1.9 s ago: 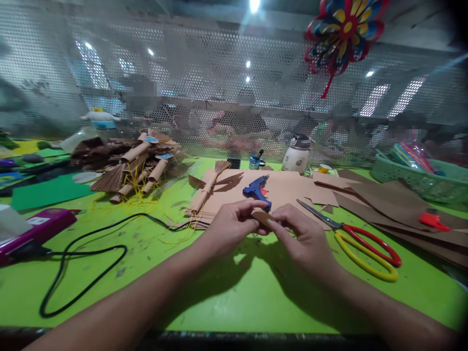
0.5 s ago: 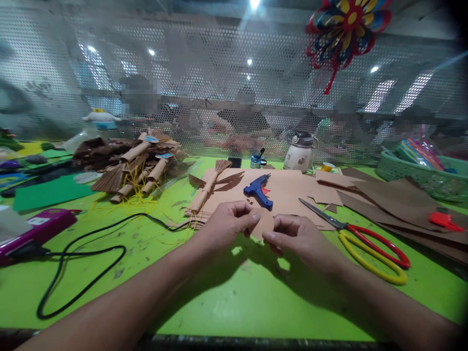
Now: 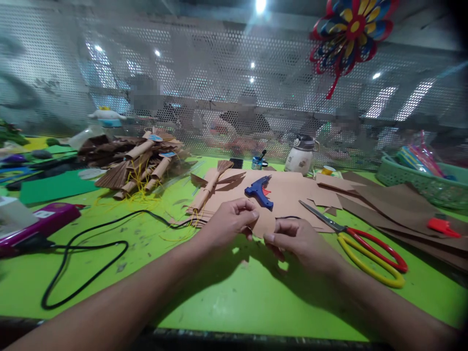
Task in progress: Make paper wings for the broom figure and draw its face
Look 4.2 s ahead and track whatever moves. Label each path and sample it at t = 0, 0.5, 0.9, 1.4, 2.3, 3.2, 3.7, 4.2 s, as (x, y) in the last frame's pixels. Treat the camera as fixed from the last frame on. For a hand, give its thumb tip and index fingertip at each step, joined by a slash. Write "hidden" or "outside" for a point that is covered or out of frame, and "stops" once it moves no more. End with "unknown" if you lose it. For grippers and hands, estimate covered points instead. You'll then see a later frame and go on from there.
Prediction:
small round brown paper cutout: (263, 223) (266, 227) (269, 244) (280, 214) (269, 219) (255, 212) (238, 199) hidden
left hand: (263, 214)/(261, 219) (270, 230)/(270, 230) (275, 240)/(269, 221) (263, 200)/(257, 197) (262, 229)/(268, 222) (259, 222)/(256, 225) (246, 204)/(237, 198) unknown
right hand: (263, 237)/(273, 249) (274, 219)/(276, 236) (268, 229)/(274, 237) (289, 203)/(290, 212) (277, 210)/(277, 216) (294, 195)/(293, 204) (289, 196)/(291, 206) (286, 200)/(285, 209)

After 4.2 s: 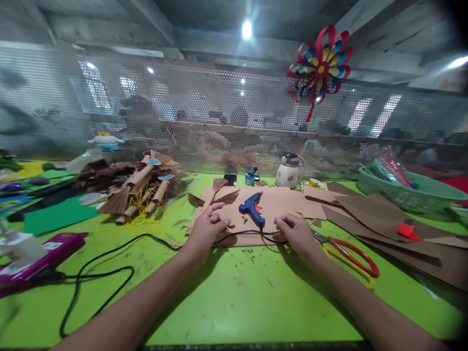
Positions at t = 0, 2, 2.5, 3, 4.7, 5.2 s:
small round brown paper cutout: hidden (241, 233) (254, 262) hidden hidden hidden
small jar of blue paint: (249, 178) (249, 178) (249, 178) (249, 178) hidden (268, 262)
black marker with blue-painted tip: (254, 172) (254, 172) (254, 172) (254, 172) hidden (284, 260)
right hand: (275, 219)/(276, 225) outside/(333, 334) outside/(266, 309) (385, 276)/(383, 269) unknown

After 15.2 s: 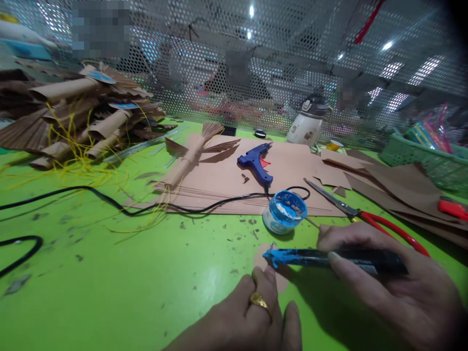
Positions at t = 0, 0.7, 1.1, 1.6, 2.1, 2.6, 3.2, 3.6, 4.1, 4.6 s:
left hand: (276, 312)/(287, 307) (266, 319)/(284, 309) (268, 326)/(284, 313) (264, 322)/(282, 313) (261, 323)/(284, 314) (261, 332)/(281, 312) (263, 324)/(283, 311) (266, 325)/(283, 311) stops

